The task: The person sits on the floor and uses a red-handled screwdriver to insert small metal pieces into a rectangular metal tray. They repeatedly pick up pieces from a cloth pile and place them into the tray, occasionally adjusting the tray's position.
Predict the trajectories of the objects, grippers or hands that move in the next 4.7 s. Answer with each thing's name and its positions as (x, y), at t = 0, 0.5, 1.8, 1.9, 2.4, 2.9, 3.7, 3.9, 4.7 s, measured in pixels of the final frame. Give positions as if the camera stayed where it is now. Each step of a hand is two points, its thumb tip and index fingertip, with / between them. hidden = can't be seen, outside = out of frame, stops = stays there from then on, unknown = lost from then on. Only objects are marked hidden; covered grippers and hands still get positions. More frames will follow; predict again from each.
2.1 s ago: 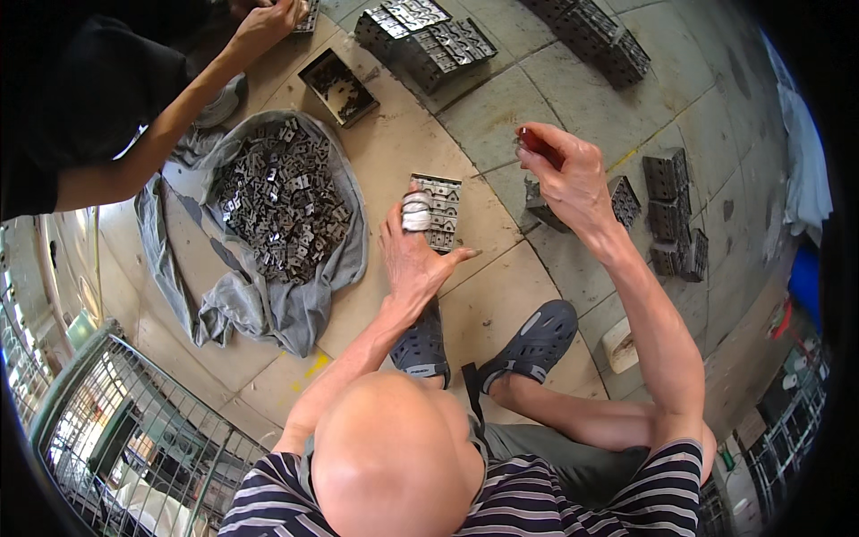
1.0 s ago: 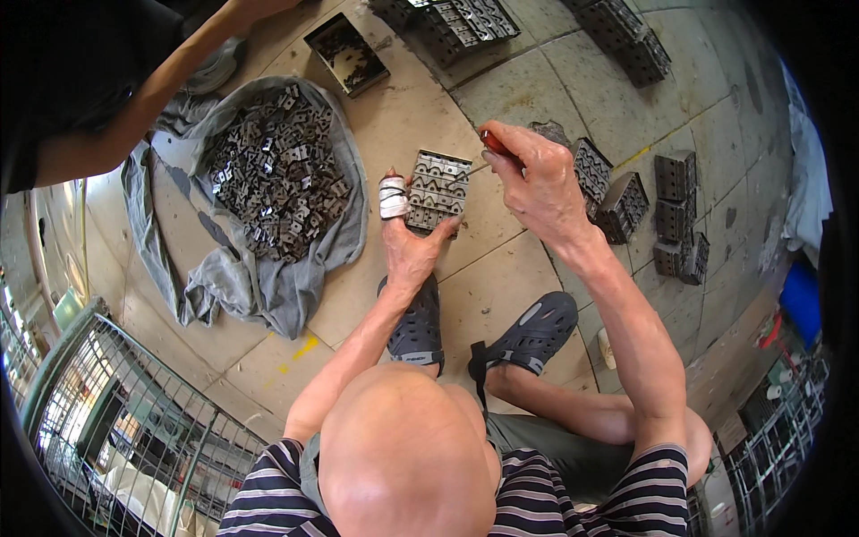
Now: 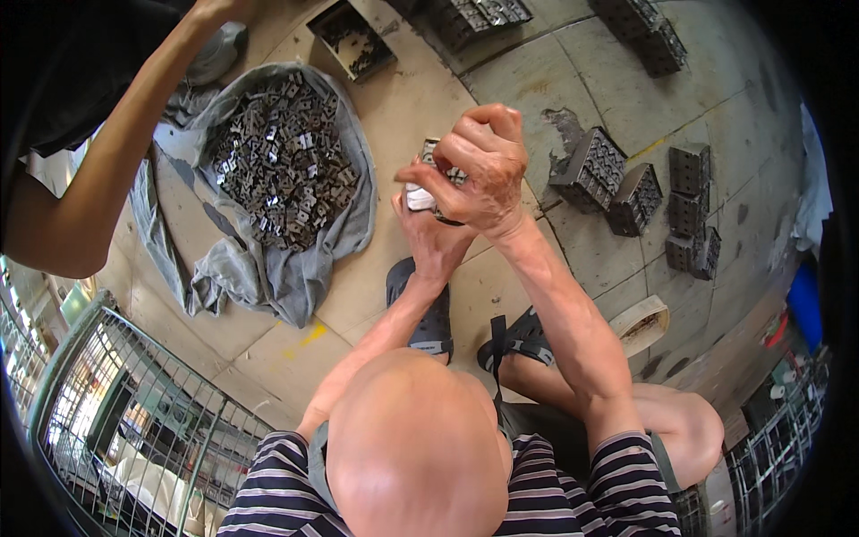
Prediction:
red T-handle screwdriver: (461, 127) (471, 132) (486, 146) (479, 154) (488, 156) (468, 242) (488, 115) (493, 119) (474, 139)
small metal clip: hidden hidden hidden hidden hidden (435, 153) (402, 135) stops
left hand: (473, 205)/(441, 172) (451, 209)/(404, 162) (442, 174)/(408, 121) (441, 173)/(420, 127) (447, 177)/(441, 134) (439, 162)/(435, 124) (441, 182)/(409, 144) (471, 207)/(418, 158) (471, 209)/(428, 157)
right hand: (400, 190)/(443, 173) (447, 154)/(450, 139) (462, 159)/(458, 148) (462, 165)/(453, 154) (471, 169)/(467, 160) (460, 215)/(449, 197) (471, 145)/(467, 131) (457, 167)/(463, 121) (475, 162)/(451, 138)

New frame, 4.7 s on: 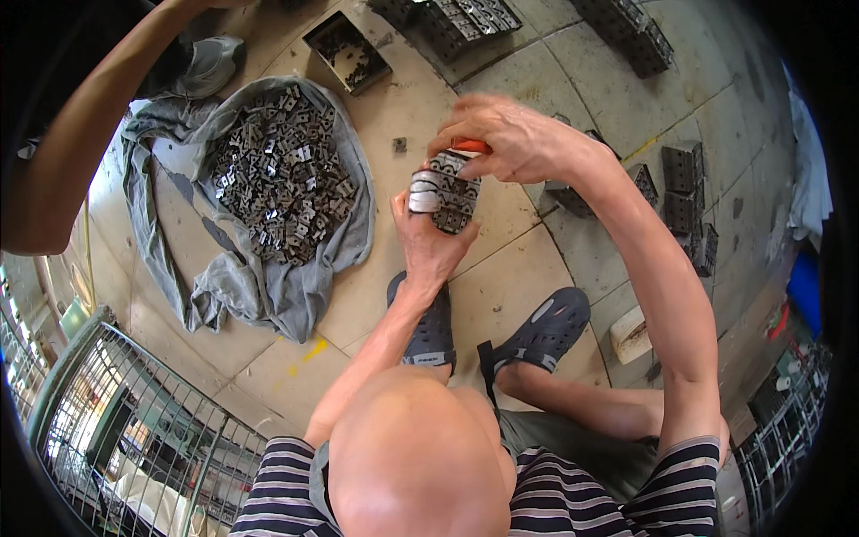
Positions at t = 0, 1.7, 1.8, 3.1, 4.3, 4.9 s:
red T-handle screwdriver: (470, 146) (493, 134) (490, 132) (534, 133) (478, 126) (490, 125)
left hand: (469, 217)/(425, 167) (468, 163)/(463, 118) (468, 165)/(464, 119) (397, 131)/(391, 115) (486, 230)/(418, 162) (447, 194)/(417, 167)
right hand: (471, 169)/(447, 147) (469, 145)/(467, 139) (467, 146)/(466, 137) (500, 148)/(501, 139) (471, 128)/(474, 125) (476, 123)/(476, 123)

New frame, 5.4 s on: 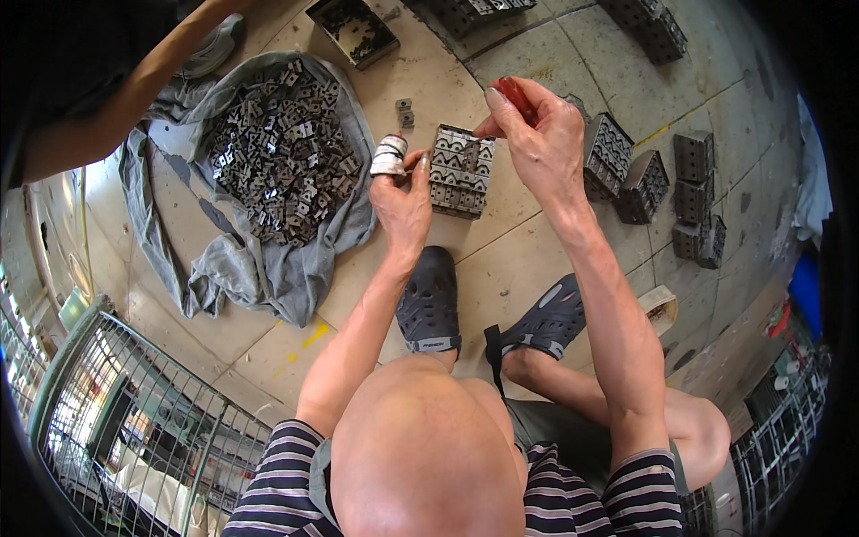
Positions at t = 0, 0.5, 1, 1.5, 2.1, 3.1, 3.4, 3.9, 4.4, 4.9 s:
red T-handle screwdriver: (510, 105) (504, 111) (503, 101) (537, 106) (386, 74) (442, 111) (496, 122) (492, 223) (511, 230) (509, 222)
small metal clip: hidden hidden hidden hidden hidden (261, 138) (233, 157) (447, 219) (455, 217) (445, 211)
left hand: (423, 160)/(404, 144) (426, 172)/(415, 153) (431, 179)/(423, 168) (301, 189)/(292, 180) (296, 202)/(278, 193) (264, 142)/(253, 132) (251, 139)/(240, 132) (431, 214)/(411, 179) (445, 232)/(417, 180) (426, 205)/(412, 184)
right hand: (490, 96)/(487, 98) (481, 107)/(481, 104) (489, 94)/(482, 84) (510, 93)/(511, 95) (389, 77)/(391, 75) (429, 99)/(419, 95) (461, 119)/(459, 111) (458, 229)/(458, 217) (486, 215)/(478, 206) (472, 223)/(469, 212)

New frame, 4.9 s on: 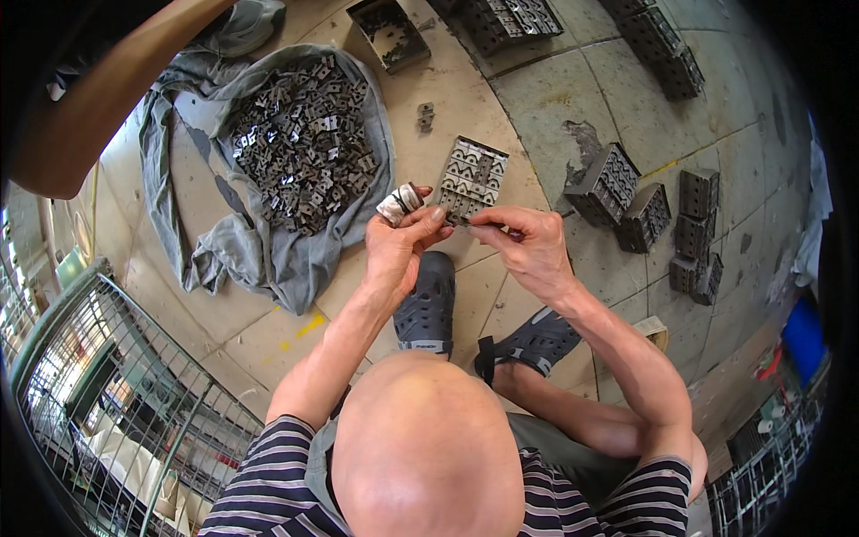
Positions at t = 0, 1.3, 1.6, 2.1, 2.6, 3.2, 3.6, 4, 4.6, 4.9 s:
red T-handle screwdriver: (513, 235) (501, 188) (500, 185) (557, 130) (549, 132) (517, 120) (518, 137) (502, 130) (516, 146) (509, 118)
small metal clip: (454, 217) (476, 154) (477, 156) (480, 159) (483, 161) hidden hidden hidden hidden hidden
left hand: (436, 210)/(425, 189) (467, 161)/(471, 144) (469, 160)/(477, 142) (470, 161)/(475, 136) (471, 165)/(478, 143) (484, 148)/(469, 114) (483, 148)/(463, 115) (485, 147)/(463, 114) (482, 186)/(455, 138) (486, 194)/(453, 150)
right hand: (477, 231)/(476, 221) (488, 158)/(490, 151) (491, 156)/(494, 150) (543, 130)/(548, 124) (542, 135)/(545, 120) (501, 134)/(497, 127) (490, 140)/(496, 132) (487, 150)/(490, 144) (523, 146)/(513, 116) (503, 131)/(516, 133)

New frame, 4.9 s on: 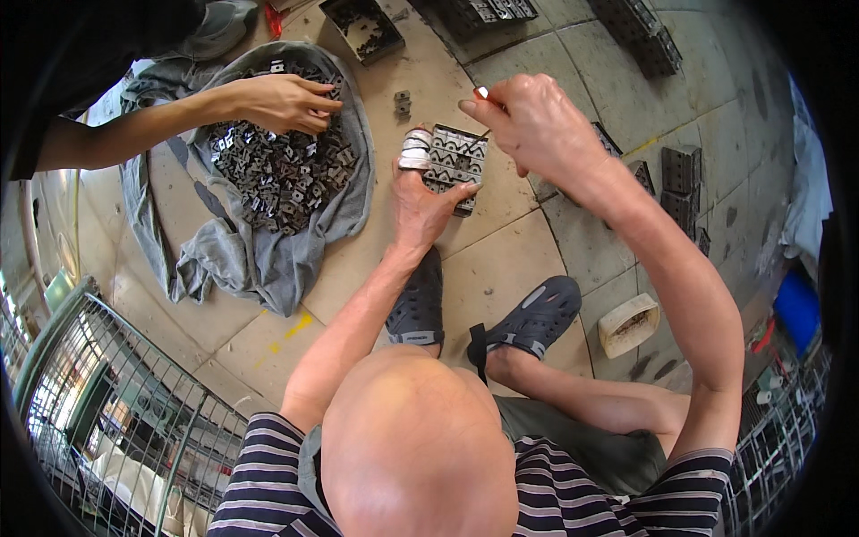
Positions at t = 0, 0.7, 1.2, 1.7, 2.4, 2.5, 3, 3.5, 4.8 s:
red T-handle screwdriver: (487, 102) (479, 111) (483, 96) (493, 101) (498, 98) (500, 97) (513, 101) (494, 94) (504, 146)
left hand: (468, 181)/(432, 139) (458, 211)/(420, 154) (455, 212)/(420, 158) (459, 213)/(421, 155) (466, 215)/(417, 150) (466, 216)/(418, 151) (468, 212)/(422, 149) (469, 209)/(430, 151) (266, 187)/(249, 181)
right hand: (481, 115)/(494, 117) (486, 128)/(510, 116) (480, 89)/(486, 92) (473, 96)/(500, 110) (476, 89)/(476, 98) (482, 86)/(486, 100) (497, 85)/(508, 106) (484, 80)/(482, 87) (493, 133)/(500, 134)

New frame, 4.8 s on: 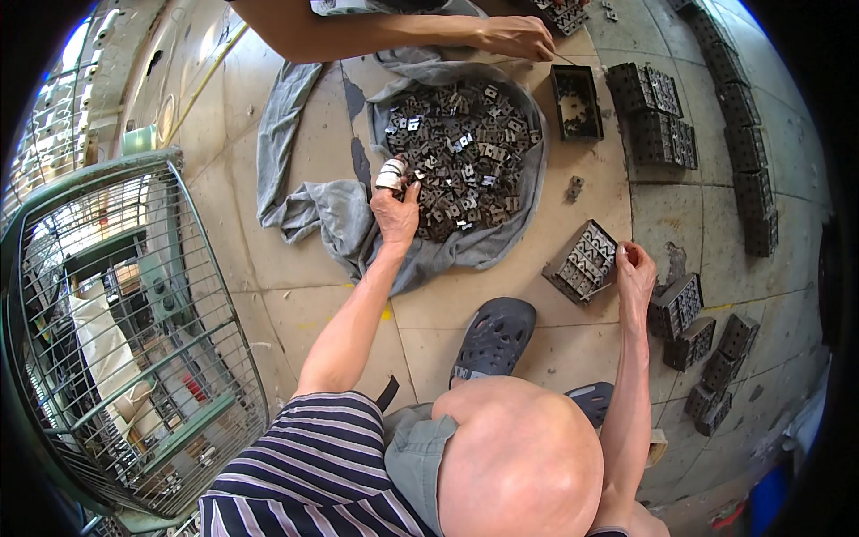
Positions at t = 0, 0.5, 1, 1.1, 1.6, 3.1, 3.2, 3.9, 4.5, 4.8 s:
red T-handle screwdriver: (621, 258) (624, 265) (600, 258) (601, 250) (593, 223) (587, 285) (588, 285) (582, 304) (600, 278) (647, 264)
small metal clip: hidden (425, 162) (427, 172) (432, 178) (459, 215) (554, 259) (554, 259) (571, 274) (589, 249) (592, 250)
left hand: (416, 182)/(403, 167) (430, 169)/(420, 146) (423, 178)/(420, 163) (427, 182)/(424, 168) (459, 223)/(441, 188) (545, 251)/(534, 228) (546, 254)/(535, 232) (561, 270)/(560, 239) (578, 251)/(584, 225) (582, 254)/(592, 227)
right hand: (620, 244)/(621, 246) (623, 247)/(626, 247) (598, 239)/(601, 238) (597, 216)/(599, 215) (585, 181)/(585, 173) (564, 270)/(567, 263) (562, 272)/(567, 266) (577, 281)/(581, 274) (597, 255)/(600, 248) (636, 256)/(643, 253)

